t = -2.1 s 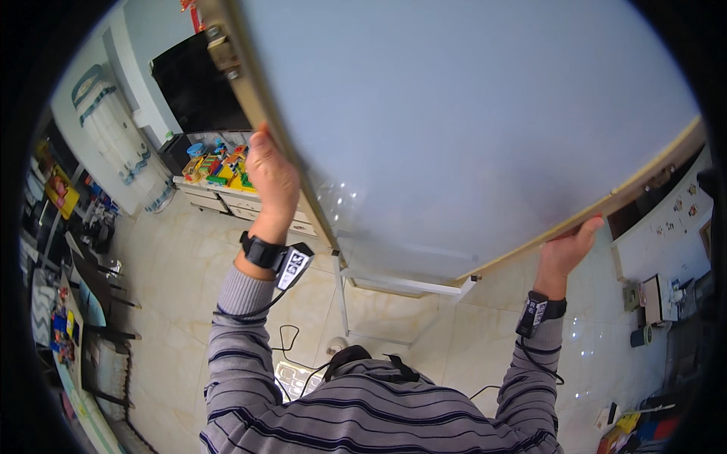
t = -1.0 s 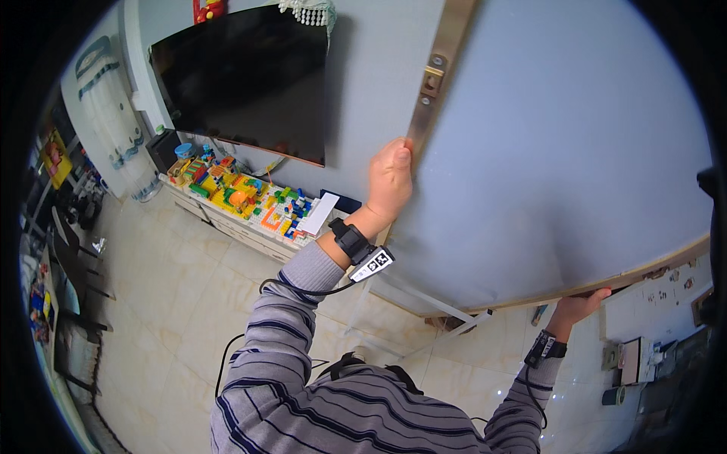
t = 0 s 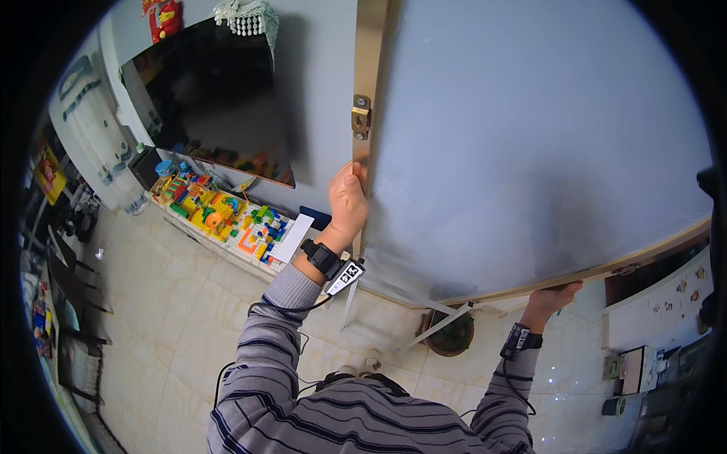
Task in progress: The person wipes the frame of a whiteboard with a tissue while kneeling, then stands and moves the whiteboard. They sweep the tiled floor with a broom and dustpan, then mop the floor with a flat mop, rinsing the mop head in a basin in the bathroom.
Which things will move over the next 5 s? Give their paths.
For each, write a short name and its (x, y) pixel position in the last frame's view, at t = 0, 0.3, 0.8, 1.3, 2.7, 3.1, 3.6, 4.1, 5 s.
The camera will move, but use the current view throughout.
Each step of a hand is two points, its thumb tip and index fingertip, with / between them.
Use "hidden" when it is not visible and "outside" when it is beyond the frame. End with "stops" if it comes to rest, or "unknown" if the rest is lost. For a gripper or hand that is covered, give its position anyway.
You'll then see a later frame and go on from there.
wood-framed whiteboard on a stand: (528, 148) (529, 154) (523, 159) (519, 166) (473, 276) stops
blue flat sponge mop: hidden hidden hidden hidden (575, 303) (575, 303) (575, 303) (575, 303) (576, 265)
left hand: (352, 174)/(359, 185) (349, 179)/(358, 189) (347, 182)/(354, 195) (350, 180)/(359, 190) (379, 270)/(372, 248) (484, 339)/(485, 331) (560, 360)/(562, 358) (586, 332)/(588, 333) (577, 361)/(577, 358)
right hand: (580, 288)/(575, 264) (580, 293)/(574, 268) (578, 297)/(572, 271) (578, 297)/(571, 271) (471, 441)/(473, 437) outside outside (567, 446)/(561, 447) (590, 263)/(595, 256)

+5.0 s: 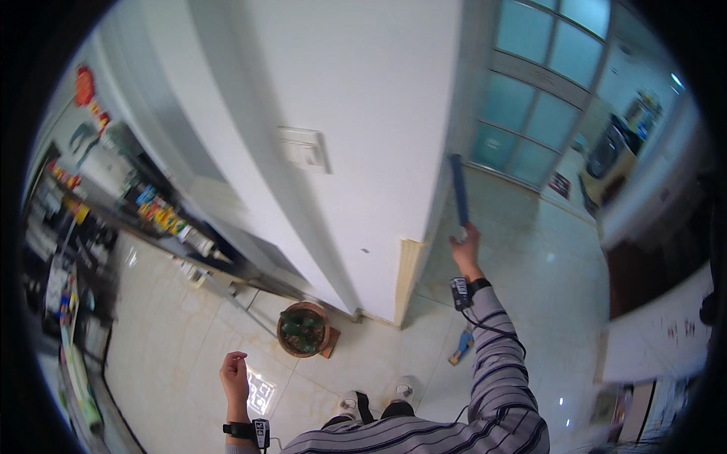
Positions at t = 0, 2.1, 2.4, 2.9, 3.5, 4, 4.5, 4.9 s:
blue flat sponge mop: (465, 244) (305, 452) (297, 435) (236, 385) (228, 365) (293, 431) outside outside
left hand: (240, 360)/(245, 359) (287, 436)/(294, 438) (263, 424)/(269, 424) (224, 379)/(225, 381) (226, 362)/(222, 362) (293, 440)/(296, 436) outside outside

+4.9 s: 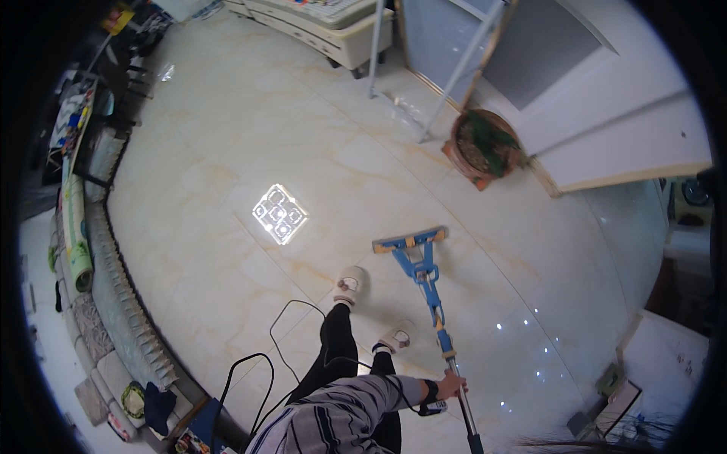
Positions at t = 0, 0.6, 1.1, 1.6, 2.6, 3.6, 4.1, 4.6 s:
blue flat sponge mop: (453, 365) (317, 184) (293, 199) (378, 348) (344, 306) (301, 325) (377, 446) (369, 422)
left hand: (467, 380)/(456, 374) (340, 195)/(323, 192) (313, 235)/(312, 228) (388, 359)/(388, 357) (355, 298)/(349, 295) (312, 307)/(309, 313) outside (380, 431)/(382, 428)
right hand: outside (381, 312)/(389, 317) (347, 326)/(361, 321) outside outside/(402, 451) (344, 449)/(352, 443) outside outside

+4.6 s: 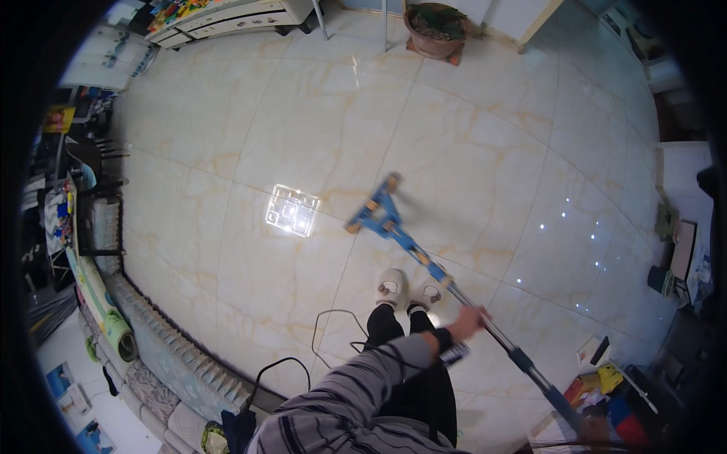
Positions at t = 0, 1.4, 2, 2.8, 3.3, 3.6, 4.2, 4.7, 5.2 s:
blue flat sponge mop: (468, 306) (480, 356) (530, 363) (328, 313) (418, 343) (502, 358) (540, 367) (413, 365) (397, 377)
left hand: (484, 318)/(485, 315) (478, 359)/(477, 357) (545, 369)/(542, 369) (336, 296)/(315, 292) (429, 336)/(420, 328) (515, 349)/(515, 354) (556, 361)/(547, 363) (419, 344)/(406, 343) (399, 356)/(394, 354)
right hand: (575, 421)/(575, 433) (550, 440)/(555, 434) (607, 448)/(607, 451) (413, 375)/(400, 353) (522, 408)/(519, 394) (591, 415)/(593, 408) (616, 415)/(618, 414) (516, 403)/(513, 392) (480, 410)/(475, 397)

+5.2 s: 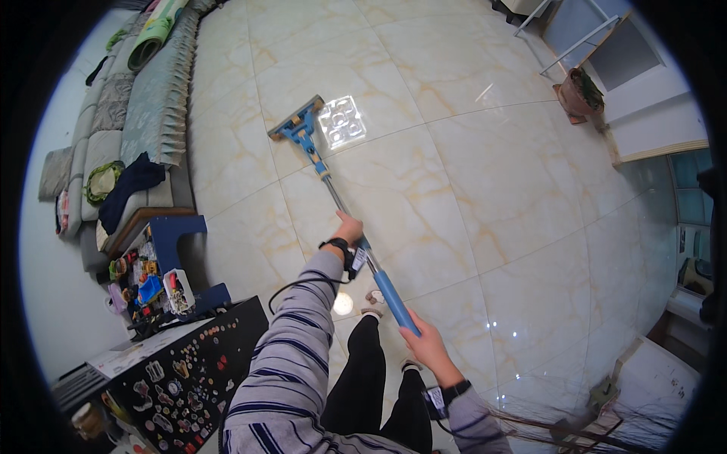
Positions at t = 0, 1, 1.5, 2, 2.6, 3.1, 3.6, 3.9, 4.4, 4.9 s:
blue flat sponge mop: (346, 218) (493, 418) (507, 313) (517, 375) (515, 432) (513, 431) outside (524, 424) (317, 433) (243, 419)
left hand: (358, 216)/(350, 219) (502, 430)/(495, 426) (486, 296)/(480, 296) (501, 375)/(492, 382) (502, 419)/(499, 418) (497, 409)/(494, 411) (544, 430)/(541, 428) (533, 382)/(533, 380) (333, 385)/(334, 392) (242, 394)/(244, 396)
right hand: (402, 332)/(407, 312) outside (501, 428)/(509, 412) outside outside outside outside outside outside outside

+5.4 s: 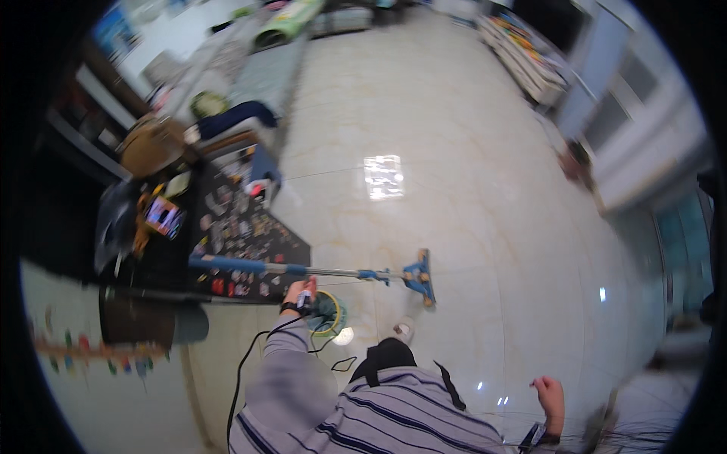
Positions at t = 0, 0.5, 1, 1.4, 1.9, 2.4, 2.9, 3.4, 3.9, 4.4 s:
blue flat sponge mop: (318, 272) (368, 289) stops
white broom with dark bristles: outside outside outside outside outside outside outside (540, 442) (521, 424) (565, 402)
white long-handled dustpan: (474, 437) (474, 437) (474, 437) (474, 437) (474, 437) (475, 439) (495, 442) (494, 438) (511, 411) (506, 342)
left hand: (307, 281)/(311, 278) (428, 296)/(431, 300) (550, 401)/(545, 401) outside outside outside outside (566, 447)/(570, 441) (552, 434)/(551, 429) (540, 383)/(537, 378)
right hand: (537, 383)/(534, 387) outside outside outside outside outside outside (533, 449)/(531, 444) (532, 424)/(531, 429) (570, 398)/(568, 401)

